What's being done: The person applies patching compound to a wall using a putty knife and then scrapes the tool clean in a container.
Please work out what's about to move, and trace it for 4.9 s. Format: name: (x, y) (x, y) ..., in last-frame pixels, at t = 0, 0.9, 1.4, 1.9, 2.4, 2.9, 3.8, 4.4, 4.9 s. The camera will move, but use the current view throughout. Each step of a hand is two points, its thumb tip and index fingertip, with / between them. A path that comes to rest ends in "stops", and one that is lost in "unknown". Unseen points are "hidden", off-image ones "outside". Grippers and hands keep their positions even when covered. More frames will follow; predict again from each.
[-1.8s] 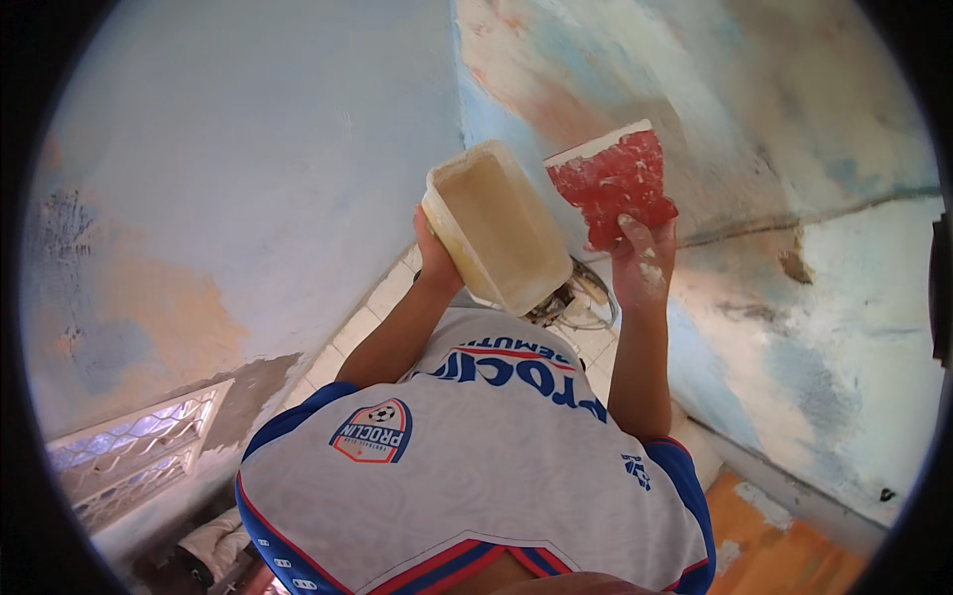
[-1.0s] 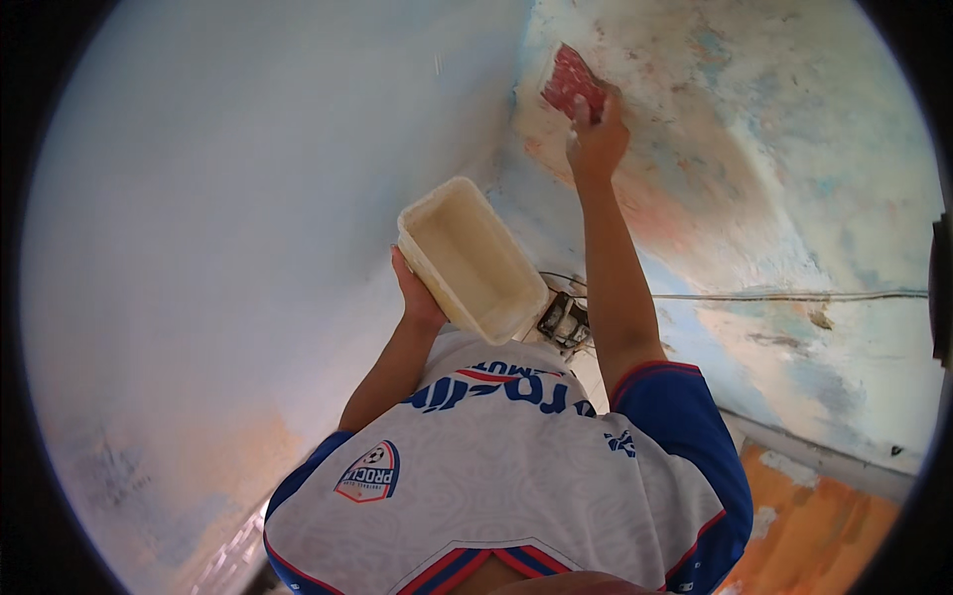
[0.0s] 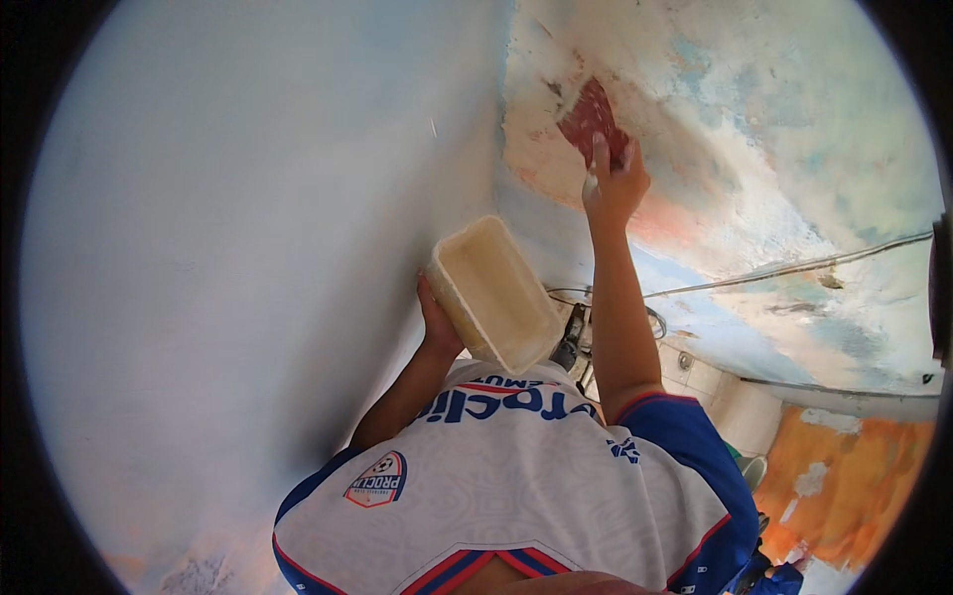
red putty knife: (590, 119) (573, 115) (540, 87) (561, 53) (588, 78) (559, 65) (542, 59) (595, 130) (607, 151)
right hand: (585, 136)/(596, 137) (580, 130)/(590, 132) (553, 101)/(569, 103) (571, 66)/(591, 67) (594, 89)/(606, 91) (562, 79)/(576, 83) (548, 77)/(568, 84) (603, 137)/(610, 145) (607, 166)/(610, 174)

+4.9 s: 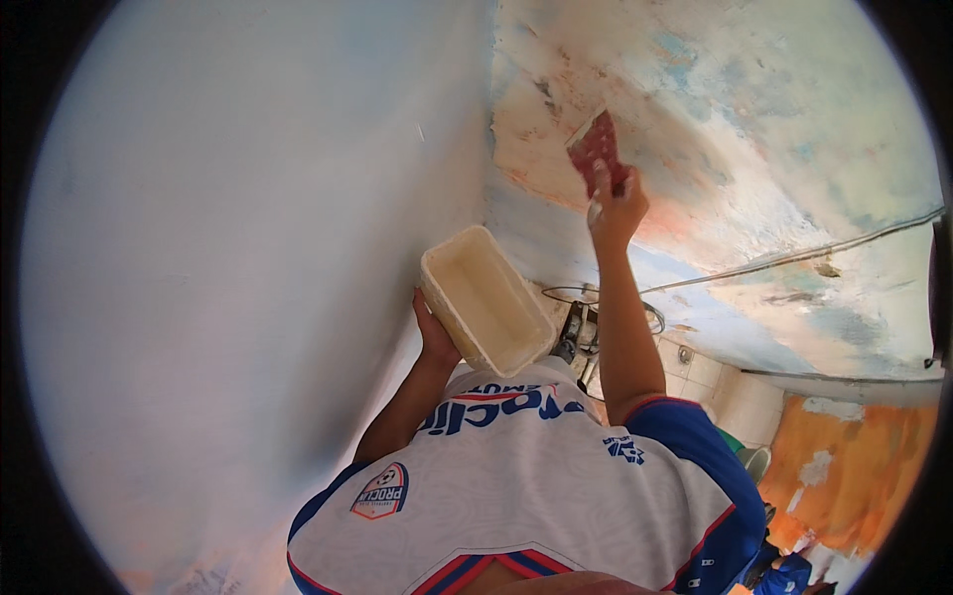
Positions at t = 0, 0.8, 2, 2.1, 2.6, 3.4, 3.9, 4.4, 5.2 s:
red putty knife: (596, 149) (584, 144) (567, 169) (522, 147) (551, 156) (613, 132) (644, 165) (629, 180) (633, 84)
right hand: (596, 163)/(599, 171) (596, 152)/(601, 154) (568, 182)/(576, 189) (532, 161)/(543, 165) (554, 167)/(571, 179) (622, 138)/(625, 148) (651, 174)/(651, 180) (636, 187)/(638, 194) (631, 95)/(619, 76)

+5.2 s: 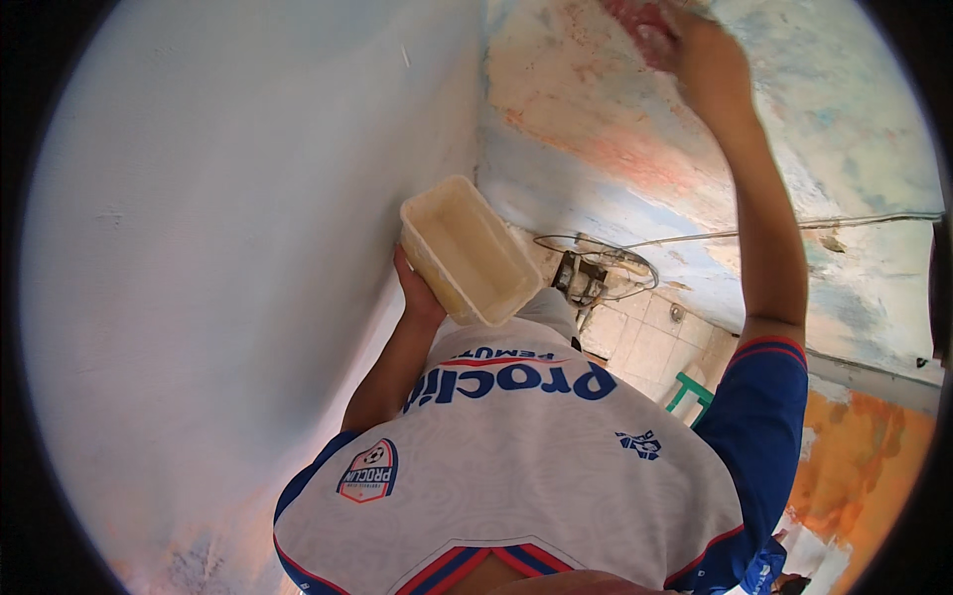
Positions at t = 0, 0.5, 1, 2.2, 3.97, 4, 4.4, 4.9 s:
red putty knife: (640, 22) (584, 19) (561, 100) (527, 122) (600, 112) (602, 117) (568, 59) (533, 71)
right hand: (638, 33)/(625, 13) (591, 15)/(593, 4) (572, 109)/(550, 91) (536, 132)/(530, 122) (593, 114)/(607, 125) (597, 123)/(611, 136) (581, 68)/(596, 67) (545, 80)/(554, 80)

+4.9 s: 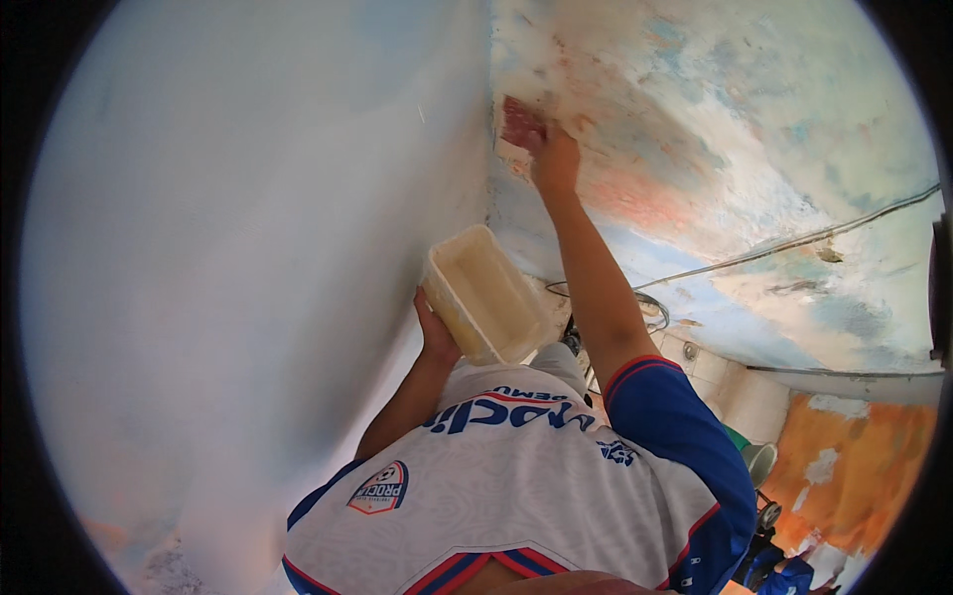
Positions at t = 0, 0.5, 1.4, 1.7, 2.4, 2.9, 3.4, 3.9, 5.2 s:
red putty knife: (523, 125) (497, 154) (603, 203) (510, 181) (572, 221) (684, 222) (582, 142) (733, 242) (774, 314)
cream rectangular plastic tub: (488, 295) (485, 301) (476, 313) (480, 315) (467, 306) (463, 298) (461, 282) (514, 268) (685, 298)
left hand: (421, 288)/(462, 271) (418, 296)/(456, 275) (409, 308)/(446, 286) (414, 307)/(447, 291) (414, 300)/(447, 283) (413, 294)/(442, 275) (416, 279)/(447, 258) (469, 267)/(508, 243) (635, 307)/(640, 253)
right hand: (534, 132)/(543, 131) (510, 165)/(515, 164) (610, 211)/(613, 209) (521, 193)/(526, 196) (584, 244)/(583, 232) (691, 232)/(695, 236) (594, 154)/(600, 156) (741, 264)/(742, 265) (791, 337)/(802, 321)

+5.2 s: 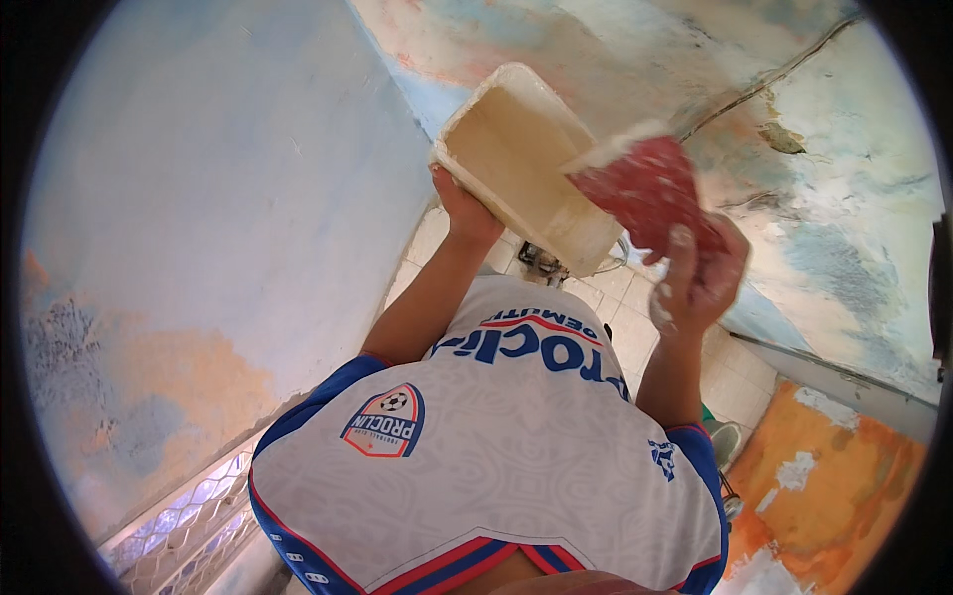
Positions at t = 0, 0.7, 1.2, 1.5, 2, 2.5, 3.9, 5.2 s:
red putty knife: (640, 186) (466, 116) (430, 108) (395, 124) (393, 129) (491, 132) (594, 173) (565, 210)
cream rectangular plastic tub: (529, 167) (466, 138) (452, 132) (427, 127) (424, 145) (500, 167) (594, 217) (561, 218)
left hand: (426, 156)/(474, 114) (371, 134)/(440, 97) (362, 106)/(432, 85) (331, 114)/(406, 81) (334, 121)/(409, 93) (458, 120)/(497, 111) (518, 165)/(566, 148) (517, 178)/(553, 170)
right hand: (677, 231)/(702, 211) (478, 141)/(485, 124) (427, 124)/(442, 108) (397, 138)/(409, 124) (393, 146)/(405, 129) (482, 161)/(491, 140) (594, 218)/(598, 203) (573, 240)/(571, 229)

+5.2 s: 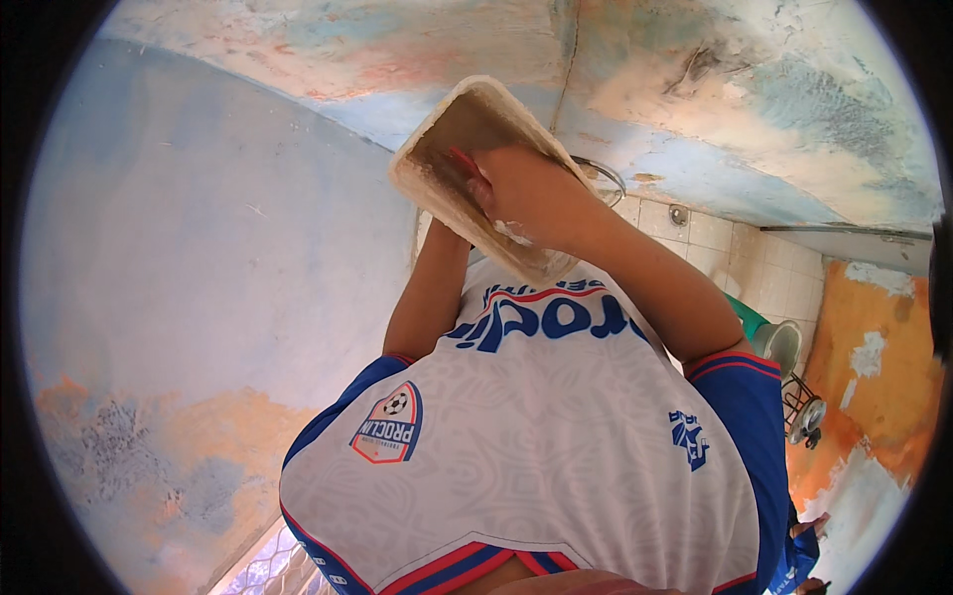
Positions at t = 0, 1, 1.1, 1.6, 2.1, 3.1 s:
red putty knife: (463, 162) (447, 161) (456, 147) (399, 150) (344, 137) (295, 138)
cream rectangular plastic tub: (491, 171) (498, 168) (493, 163) (450, 151) (405, 142) (357, 119)
left hand: (430, 153)/(466, 129) (412, 162)/(444, 127) (403, 159)/(441, 126) (364, 143)/(410, 105) (332, 129)/(379, 97) (286, 132)/(331, 97)
right hand: (480, 187)/(482, 177) (477, 185)/(469, 172) (479, 174)/(471, 157) (415, 163)/(419, 158) (352, 151)/(369, 150) (303, 150)/(314, 149)

